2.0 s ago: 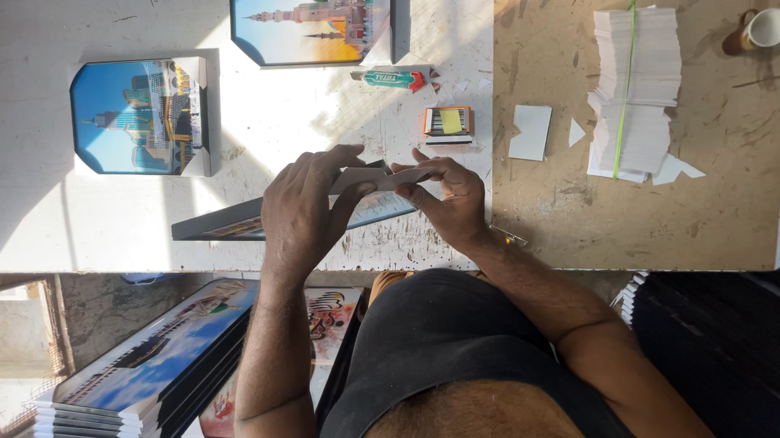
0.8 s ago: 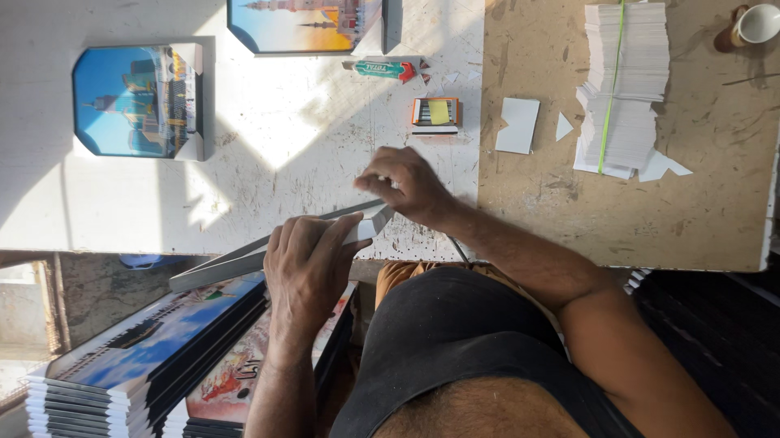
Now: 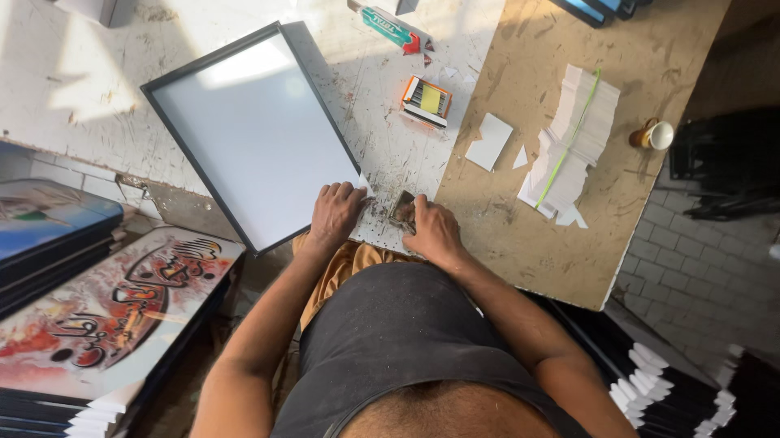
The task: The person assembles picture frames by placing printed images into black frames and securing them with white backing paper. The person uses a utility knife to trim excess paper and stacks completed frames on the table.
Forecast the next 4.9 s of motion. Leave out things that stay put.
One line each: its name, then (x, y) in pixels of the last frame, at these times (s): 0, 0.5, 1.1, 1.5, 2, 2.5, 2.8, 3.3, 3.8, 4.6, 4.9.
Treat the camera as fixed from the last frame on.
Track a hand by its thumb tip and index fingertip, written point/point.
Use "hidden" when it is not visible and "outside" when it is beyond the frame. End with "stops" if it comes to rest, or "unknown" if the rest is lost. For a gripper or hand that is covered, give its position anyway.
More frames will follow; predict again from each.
black framed clock tower picture: (253, 140) (268, 151) (272, 152) (268, 148) (275, 144) (313, 222) (304, 197) (266, 207) (256, 202) (296, 172) (264, 161)
metal and yellow staple gun: (407, 213) (400, 209) (391, 206) (413, 218) (447, 233) (447, 233) (447, 233) (447, 233) (447, 233) (447, 233) (433, 221)
white card corner protector: (364, 189) (379, 194) (380, 194) (374, 195) (397, 177) (467, 201) (480, 217) hidden hidden hidden (357, 85)
white card corner protector: (490, 141) (490, 141) (490, 141) (490, 141) (507, 151) (508, 142) (551, 108) (451, 166) (409, 169) (396, 171) (392, 172)
left hand: (367, 203)/(363, 193) (381, 211)/(372, 201) (382, 209)/(375, 201) (350, 228)/(336, 207) (276, 252)/(271, 239) (291, 248)/(296, 229) (391, 199)/(373, 154) (418, 231)/(379, 146) (395, 203)/(379, 189) (381, 192)/(382, 154) (395, 191)/(386, 177)
right hand: (410, 232)/(420, 208) (404, 215)/(425, 214) (390, 213)/(410, 209) (408, 232)/(431, 217) (483, 177)/(506, 156) (526, 145)/(528, 143) (572, 158)/(580, 146) (472, 202)/(500, 175) (442, 201)/(458, 180) (477, 160)/(474, 167) (426, 240)/(438, 210)

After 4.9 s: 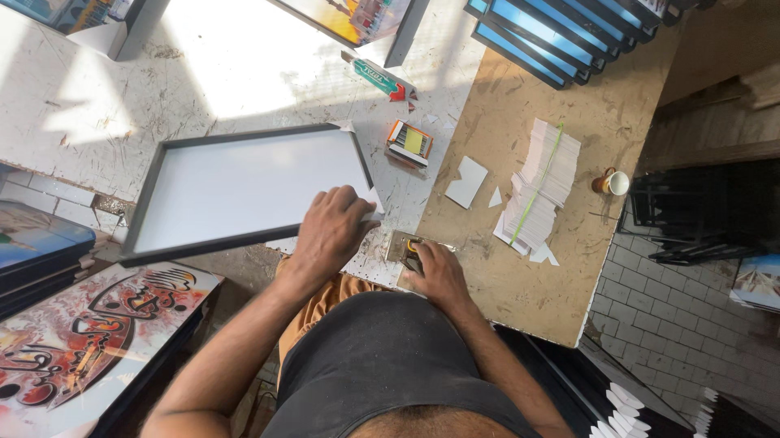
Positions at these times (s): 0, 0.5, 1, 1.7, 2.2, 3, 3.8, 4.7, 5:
black framed clock tower picture: (250, 192) (257, 190) (254, 192) (266, 187) (297, 175) (329, 209) (312, 226) (356, 202) (298, 190)
metal and yellow staple gun: (411, 252) (404, 248) (385, 237) (419, 240) (465, 258) (465, 258) (465, 258) (465, 258) (451, 257)
white card corner protector: (342, 125) (332, 114) (333, 114) (340, 110) (375, 101) hidden hidden (197, 240) (242, 118)
white card corner protector: (373, 204) (367, 216) (368, 219) (373, 218) (429, 182) (472, 223) hidden (493, 189) (366, 102)
white card corner protector: (466, 181) (466, 181) (466, 181) (466, 181) (485, 183) (494, 186) (416, 220) (336, 168) (388, 231)
left hand: (376, 223)/(368, 209) (368, 232)/(364, 223) (371, 237)/(362, 230) (297, 261)/(284, 233) (235, 270)/(228, 261) (387, 220)/(378, 161) (400, 250)/(389, 220) (319, 181)/(305, 153) (381, 247)/(371, 232)
right hand: (404, 270)/(416, 242) (399, 256)/(418, 252) (379, 243)/(398, 245) (405, 255)/(426, 242) (462, 210)/(477, 197) (505, 215)/(511, 201) (424, 240)/(442, 218) (450, 201)/(452, 207) (424, 279)/(442, 253)

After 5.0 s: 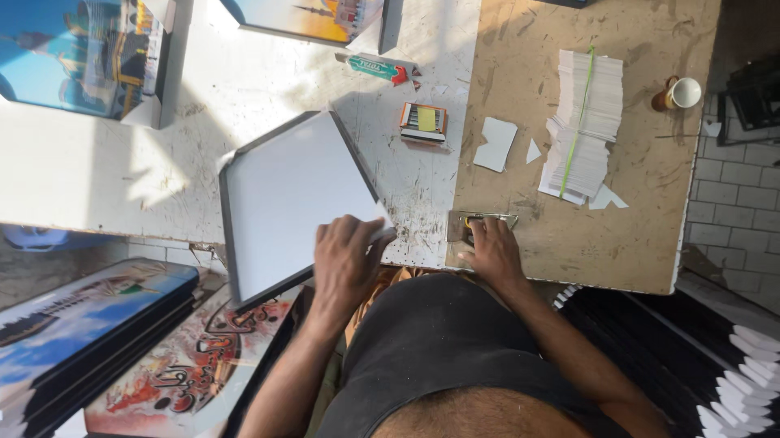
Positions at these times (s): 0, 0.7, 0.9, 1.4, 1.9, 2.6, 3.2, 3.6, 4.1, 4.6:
black framed clock tower picture: (296, 207) (304, 194) (304, 194) (306, 194) (312, 189) (318, 278) (284, 262) (263, 274) (293, 260) (294, 223)
metal and yellow staple gun: (479, 226) (444, 231) (425, 232) (419, 232) (468, 221) (471, 227) stops
white card corner protector: (225, 159) (218, 170) (218, 171) (221, 167) (227, 161) (181, 293) (181, 292) (164, 304) (193, 269) (164, 277)
white card corner protector: (324, 107) (309, 102) (307, 102) (310, 100) (318, 95) hidden hidden hidden hidden hidden
white card corner protector: (384, 224) (401, 213) (403, 213) (405, 213) (409, 221) (451, 244) hidden hidden hidden (433, 150)
white card corner protector: (495, 144) (495, 144) (495, 144) (495, 144) (495, 144) (498, 127) (410, 214) (395, 231) (412, 252) (351, 198)
left hand: (390, 238)/(377, 226) (411, 237)/(401, 228) (409, 236)/(400, 228) (408, 235)/(401, 226) (320, 276)/(322, 271) (296, 303)/(283, 293) (393, 263)/(345, 204) (369, 255)/(321, 247) (402, 275)/(372, 239) (346, 227)/(330, 196)
right hand: (460, 255)/(472, 223) (437, 242)/(461, 238) (423, 248)/(446, 236) (415, 238)/(438, 237) (458, 240)/(477, 219) (506, 144)/(504, 140) (442, 222)/(453, 199) (421, 229)/(420, 213) (396, 230)/(406, 238) (470, 179)/(482, 180)

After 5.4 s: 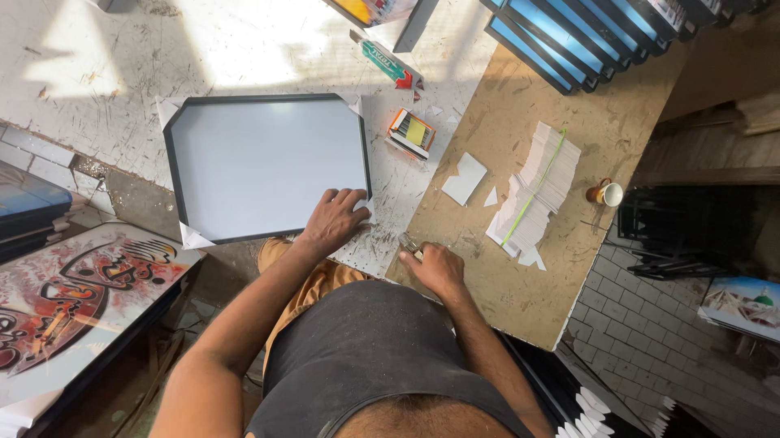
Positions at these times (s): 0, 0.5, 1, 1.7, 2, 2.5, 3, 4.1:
black framed clock tower picture: (268, 168) (269, 164) (273, 170) (259, 118) outside outside outside outside
metal and yellow staple gun: (412, 247) (386, 230) (391, 230) (422, 234) (439, 215) stops
white card corner protector: (193, 237) (197, 235) (202, 240) (116, 170) (272, 115) (359, 139) (405, 55) (411, 59)
white card corner protector: (167, 108) (172, 107) (175, 110) (182, 92) (288, 71) (419, 46) outside outside
white card corner protector: (353, 103) (357, 101) (358, 103) (379, 62) outside outside outside outside
white card corner protector: (367, 213) (370, 215) (374, 218) (387, 113) outside outside outside outside
left hand: (368, 228)/(365, 218) (373, 234)/(369, 219) (376, 236)/(372, 219) (296, 146)/(292, 141) outside (249, 11)/(258, 11) outside outside
right hand: (402, 257)/(423, 257) (376, 242)/(401, 243) (378, 238)/(404, 244) (400, 228)/(423, 221) (376, 185)/(394, 177) (366, 121)/(367, 111) (410, 34)/(412, 35) (403, 58)/(415, 70)

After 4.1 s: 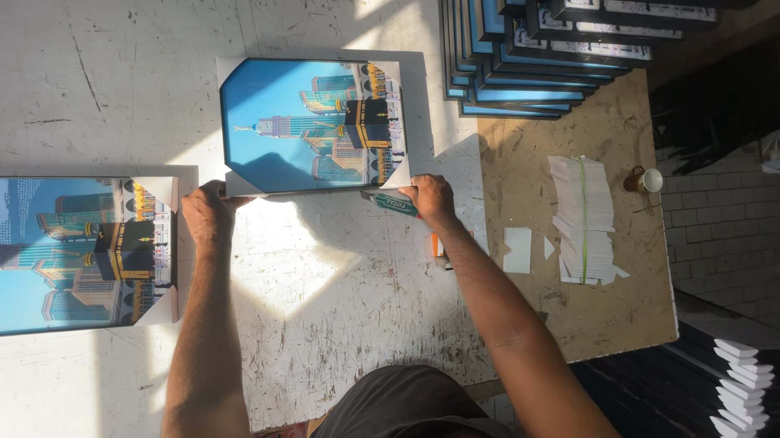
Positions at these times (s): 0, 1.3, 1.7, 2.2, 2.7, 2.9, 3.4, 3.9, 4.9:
black framed clock tower picture: (313, 125) (337, 133) stops
black framed green-domed mosque picture: hidden hidden outside (522, 323) (504, 391) (519, 396) (514, 425) outside outside
white card corner protector: (399, 176) (419, 172) stops
white card corner protector: (388, 71) (407, 60) (407, 60) (407, 60) (407, 60) (407, 60) hidden hidden hidden
white card corner protector: (517, 249) (517, 249) (517, 249) (517, 249) (517, 249) (509, 220) (524, 228) (654, 412) outside
left hand: (246, 194)/(231, 192) (312, 321)/(301, 298) (307, 306)/(296, 290) (356, 310)/(364, 273) outside/(447, 414) outside/(470, 419) outside outside outside
right hand: (400, 190)/(415, 191) outside outside (613, 374)/(604, 336) (514, 262)/(525, 238) (508, 249)/(514, 231) (532, 238)/(529, 234) (681, 428)/(684, 398) outside

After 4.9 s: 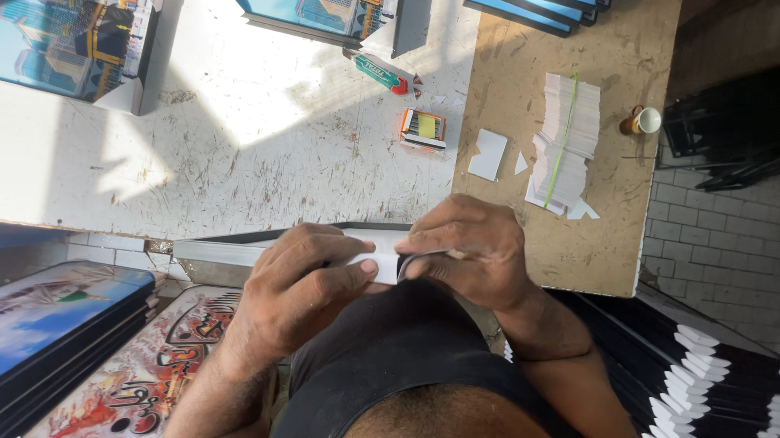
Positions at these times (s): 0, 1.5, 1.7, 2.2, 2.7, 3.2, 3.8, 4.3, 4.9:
black framed green-domed mosque picture: (292, 247) (265, 176) (266, 180) (267, 178) (271, 181) (275, 175) (289, 262) (271, 241) (253, 241)
metal and yellow staple gun: hidden (424, 241) (415, 236) (388, 232) (390, 233) (440, 239) stops
white card corner protector: (384, 265) (368, 217) (370, 221) (369, 220) (371, 217) (373, 221) (405, 217) (374, 275) hidden
white card corner protector: (487, 155) (487, 155) (487, 155) (487, 155) (487, 155) (487, 155) (498, 150) (470, 212) (336, 248)
left hand: (382, 287)/(371, 266) (375, 233)/(370, 224) (380, 239)/(371, 229) (379, 236)/(371, 224) (380, 236)/(373, 224) (275, 275)/(275, 268) (231, 313)/(190, 275) (377, 256)/(356, 205) (373, 249)/(337, 226)
right hand: (408, 268)/(407, 247) (421, 247)/(439, 242) (410, 246)/(434, 242) (389, 243)/(412, 237) (391, 241)/(414, 236) (467, 199)/(485, 188) (511, 160)/(510, 159) (512, 216)/(523, 193) (430, 236)/(436, 217)

